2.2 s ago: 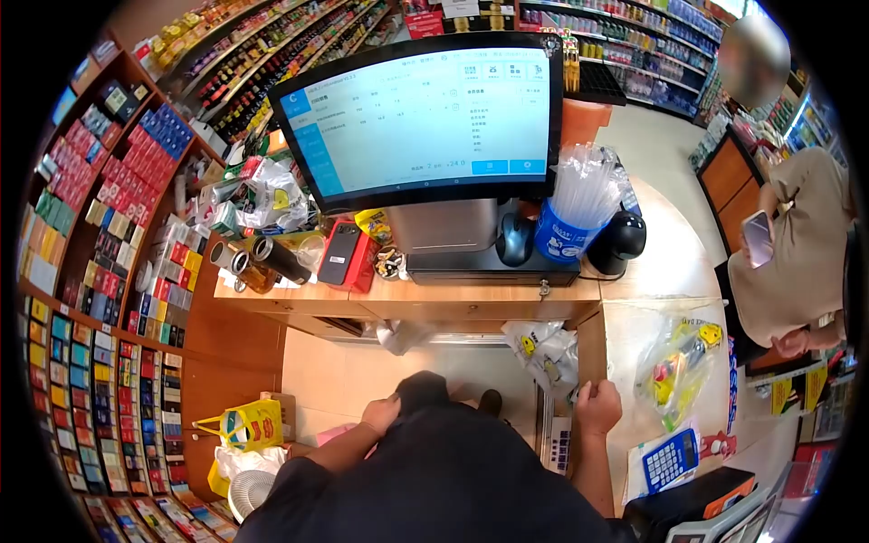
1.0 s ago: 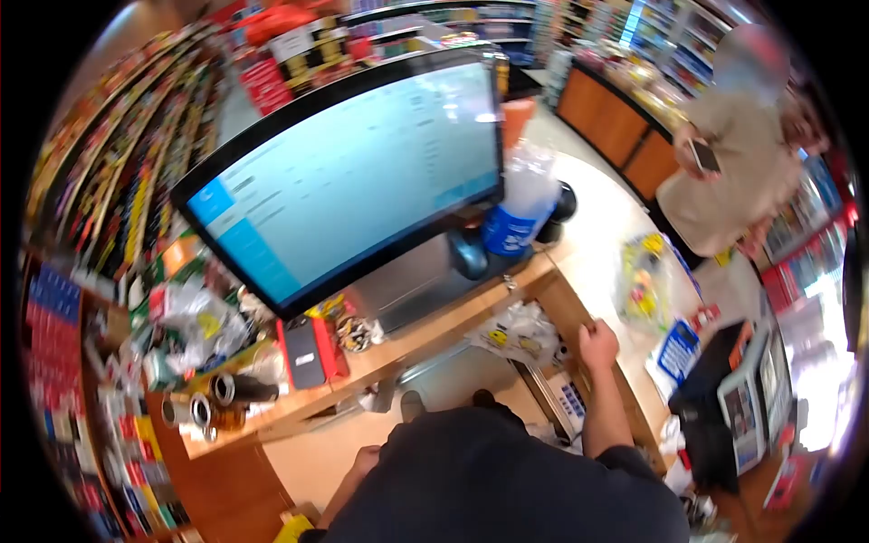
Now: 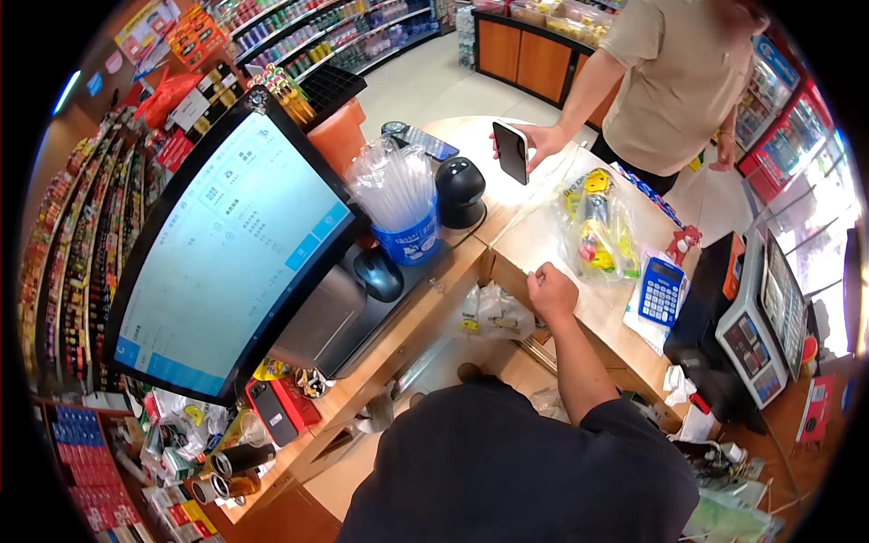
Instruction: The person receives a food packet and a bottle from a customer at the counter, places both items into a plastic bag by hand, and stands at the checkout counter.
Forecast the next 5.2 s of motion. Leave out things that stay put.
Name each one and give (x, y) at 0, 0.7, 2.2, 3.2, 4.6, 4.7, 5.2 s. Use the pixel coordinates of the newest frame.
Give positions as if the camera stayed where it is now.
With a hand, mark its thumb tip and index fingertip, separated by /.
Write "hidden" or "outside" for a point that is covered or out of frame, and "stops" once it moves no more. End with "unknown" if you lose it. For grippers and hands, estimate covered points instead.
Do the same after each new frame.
left hand: (395, 446)/(395, 452) (414, 453)/(407, 458) (392, 522)/(392, 519) (358, 538)/(356, 534) outside outside (329, 510)/(329, 510)
right hand: (532, 275)/(540, 279) (508, 261)/(515, 260) (462, 400)/(468, 392) (426, 413)/(424, 411) (368, 482)/(378, 478) (383, 475)/(394, 470) (448, 459)/(454, 459)

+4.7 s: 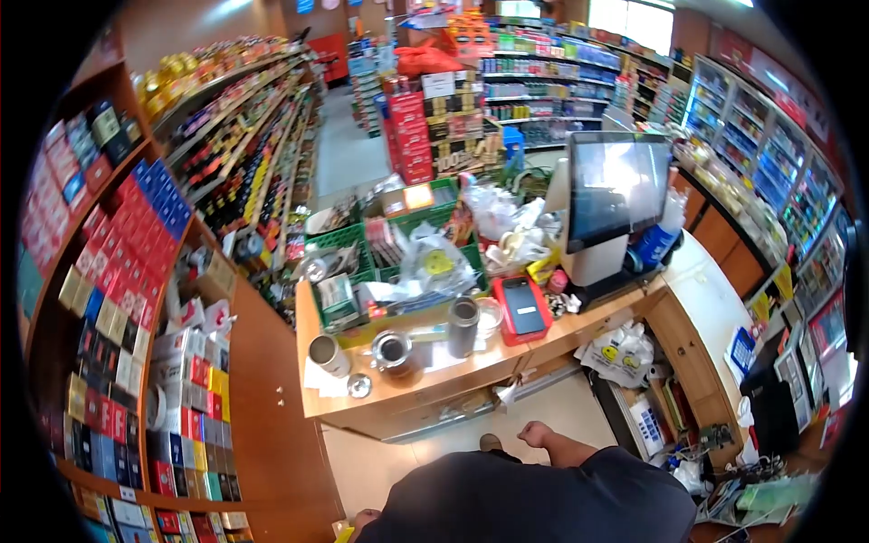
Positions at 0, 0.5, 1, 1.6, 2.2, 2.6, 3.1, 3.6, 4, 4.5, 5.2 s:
left hand: (381, 509)/(382, 514) (427, 458)/(422, 460) (435, 429)/(432, 430) (411, 443)/(408, 444) (496, 414)/(491, 413) (594, 395)/(589, 392) (711, 353)/(708, 352) (705, 317)/(698, 318) (699, 317)/(696, 316) (705, 320)/(698, 314) (707, 318)/(697, 314)
right hand: (515, 437)/(524, 437) (564, 448)/(565, 452) (573, 468)/(575, 472) (545, 495)/(548, 495) (585, 477)/(582, 484) (582, 513)/(576, 518) (598, 508)/(591, 511) (649, 461)/(642, 467) (646, 476)/(638, 481) (613, 491)/(606, 495) (615, 469)/(607, 473)

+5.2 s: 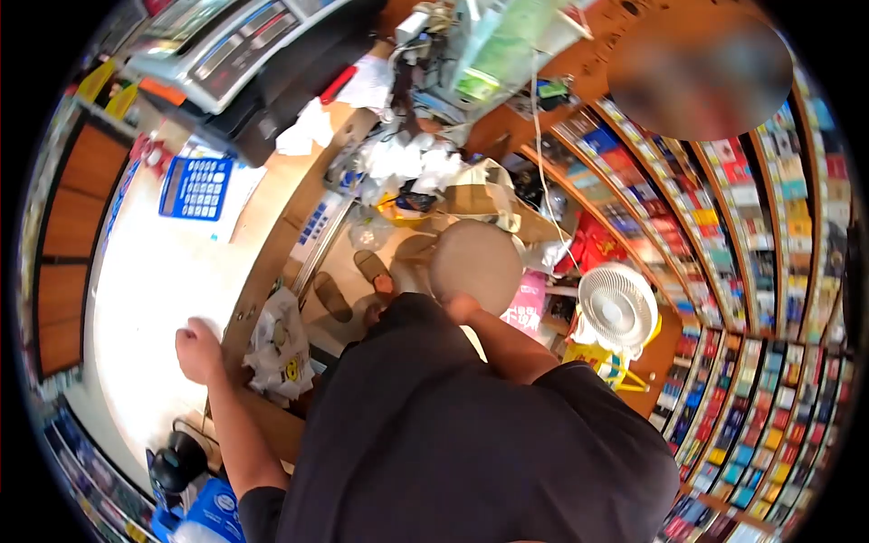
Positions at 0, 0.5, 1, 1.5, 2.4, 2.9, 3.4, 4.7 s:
left hand: (190, 320)/(196, 338) (189, 317)/(195, 337) (203, 286)/(202, 305) (203, 294)/(203, 309) (203, 299)/(201, 309) stops
right hand: (440, 306)/(443, 305) (462, 331)/(465, 324) (537, 315)/(541, 318) (476, 267)/(479, 277) (470, 312)/(470, 306) (469, 300)/(463, 298) (462, 312)/(462, 308) (456, 309)/(454, 282)

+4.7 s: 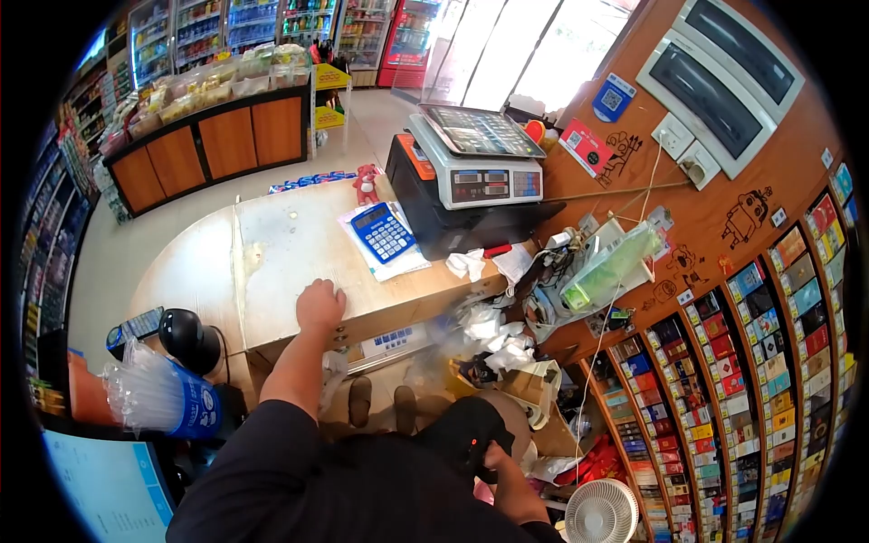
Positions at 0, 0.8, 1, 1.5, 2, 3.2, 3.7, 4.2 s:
right hand: (469, 459)/(479, 439) (472, 457)/(480, 441) (474, 454)/(481, 442) (476, 455)/(476, 451) (489, 467)/(489, 466) (498, 490)/(494, 492) (491, 472)/(487, 474) (489, 465)/(484, 468)

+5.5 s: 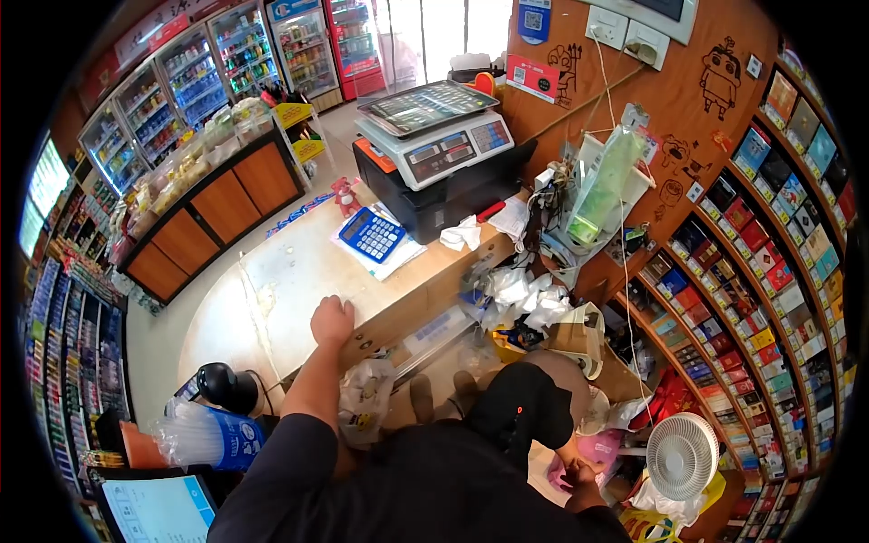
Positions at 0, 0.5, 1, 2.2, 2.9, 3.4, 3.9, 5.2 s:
right hand: (578, 457)/(566, 469) (579, 458)/(569, 463) (576, 457)/(566, 461) (570, 439)/(561, 439) (579, 453)/(571, 451) (582, 461)/(579, 460) (572, 446)/(565, 446) (577, 451)/(568, 452)

